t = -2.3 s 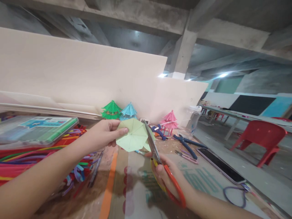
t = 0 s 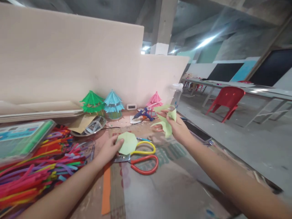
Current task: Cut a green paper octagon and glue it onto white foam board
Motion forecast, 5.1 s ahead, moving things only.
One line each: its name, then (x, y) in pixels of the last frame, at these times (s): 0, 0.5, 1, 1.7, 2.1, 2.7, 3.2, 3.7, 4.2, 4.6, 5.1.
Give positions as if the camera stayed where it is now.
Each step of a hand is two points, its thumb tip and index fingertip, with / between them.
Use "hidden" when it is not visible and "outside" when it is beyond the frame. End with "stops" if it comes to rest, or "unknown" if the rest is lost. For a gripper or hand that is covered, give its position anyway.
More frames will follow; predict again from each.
light green paper octagon: (127, 143) (125, 146) (125, 153) (127, 169) (127, 167) (127, 167) (127, 167) (133, 173) (137, 171) (140, 174) (140, 170)
scissors with red and yellow handles: (133, 159) (133, 159) (133, 159) (133, 159) (133, 159) (133, 159) (133, 159) (133, 159) (139, 156) (138, 154) (137, 143)
light green paper offcut: (165, 120) (188, 121) hidden hidden hidden hidden hidden hidden hidden hidden hidden
left hand: (128, 140)/(125, 142) (125, 147)/(122, 143) (125, 154)/(121, 155) (122, 162)/(124, 154) (121, 160)/(124, 152) (121, 160)/(124, 152) (121, 161)/(124, 153) (125, 165)/(129, 157) (129, 164)/(134, 156) (132, 167)/(138, 160) (132, 162)/(138, 157)
right hand: (163, 118)/(159, 117) (186, 113)/(185, 117) unknown

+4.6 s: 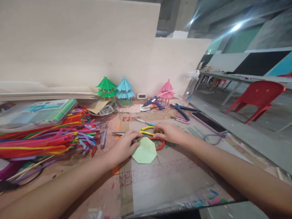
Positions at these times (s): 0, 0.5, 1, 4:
light green paper octagon: (145, 150) (145, 146) (146, 145) (146, 144)
scissors with red and yellow handles: (144, 134) (144, 126) (141, 124) (141, 124)
left hand: (138, 143)/(144, 139) (138, 139)/(144, 136) (142, 151)/(144, 152) (139, 154)/(140, 158)
right hand: (152, 137)/(154, 135) (157, 120)/(155, 119) (145, 128)/(141, 128) (148, 142)/(149, 147)

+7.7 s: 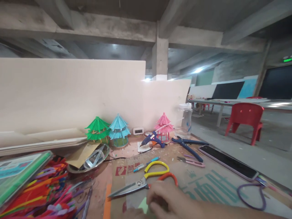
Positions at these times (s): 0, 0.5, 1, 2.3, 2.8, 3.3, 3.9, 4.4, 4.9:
right hand: (154, 209)/(145, 208) (153, 182)/(146, 185) (155, 171)/(147, 169) outside (158, 218)/outside (156, 188)/(153, 185) outside outside outside

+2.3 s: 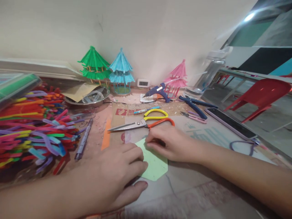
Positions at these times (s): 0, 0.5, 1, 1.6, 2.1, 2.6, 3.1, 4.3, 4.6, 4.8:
left hand: (144, 182)/(145, 178) (143, 180)/(145, 177) (143, 180)/(147, 176) (143, 179)/(149, 173) (143, 178)/(148, 174) (143, 177)/(147, 174) (143, 179)/(146, 173) (148, 180)/(146, 164) (144, 179)/(146, 167) (144, 179)/(145, 168)
right hand: (149, 149)/(150, 152) (148, 146)/(151, 150) (151, 125)/(149, 124) (150, 152)/(153, 156) (150, 150)/(154, 155) (150, 150)/(153, 154) (149, 136)/(145, 135) (148, 141)/(147, 130) (149, 133)/(147, 133) (150, 139)/(147, 138)

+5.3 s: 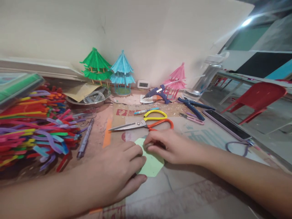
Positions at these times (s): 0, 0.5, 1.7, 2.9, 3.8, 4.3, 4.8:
left hand: (142, 175)/(142, 170) (143, 176)/(143, 169) (146, 173)/(147, 164) (145, 175)/(141, 170) (145, 174)/(141, 170) (143, 174)/(149, 162) (144, 175)/(148, 164)
right hand: (149, 146)/(147, 149) (150, 145)/(149, 148) (148, 141)/(147, 142) (150, 136)/(150, 137) (149, 138)/(148, 140) (151, 134)/(147, 135) (151, 137)/(148, 140)

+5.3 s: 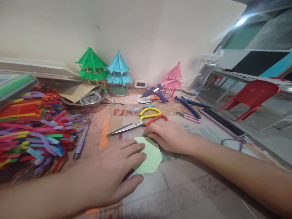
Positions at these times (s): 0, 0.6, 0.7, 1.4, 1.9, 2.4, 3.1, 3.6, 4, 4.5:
light green paper octagon: (147, 156) (147, 156) (147, 156) (147, 156) (147, 156) (147, 156) (147, 156) (147, 156) (143, 160) (141, 159)
left hand: (142, 176)/(145, 164) (141, 176)/(145, 162) (142, 176)/(145, 162) (142, 175)/(146, 162) (142, 175)/(146, 163) (141, 178)/(142, 167) (140, 174)/(142, 165) (140, 170)/(141, 163) (137, 161)/(143, 149) (137, 158)/(143, 153)
right hand: (149, 134)/(146, 136) (148, 133)/(146, 136) (149, 132)/(146, 134) (148, 136)/(145, 137) (148, 138)/(145, 140) (153, 121)/(152, 120) (148, 131)/(147, 131) (146, 141)/(147, 143) (146, 150)/(143, 152) (145, 162)/(146, 167)

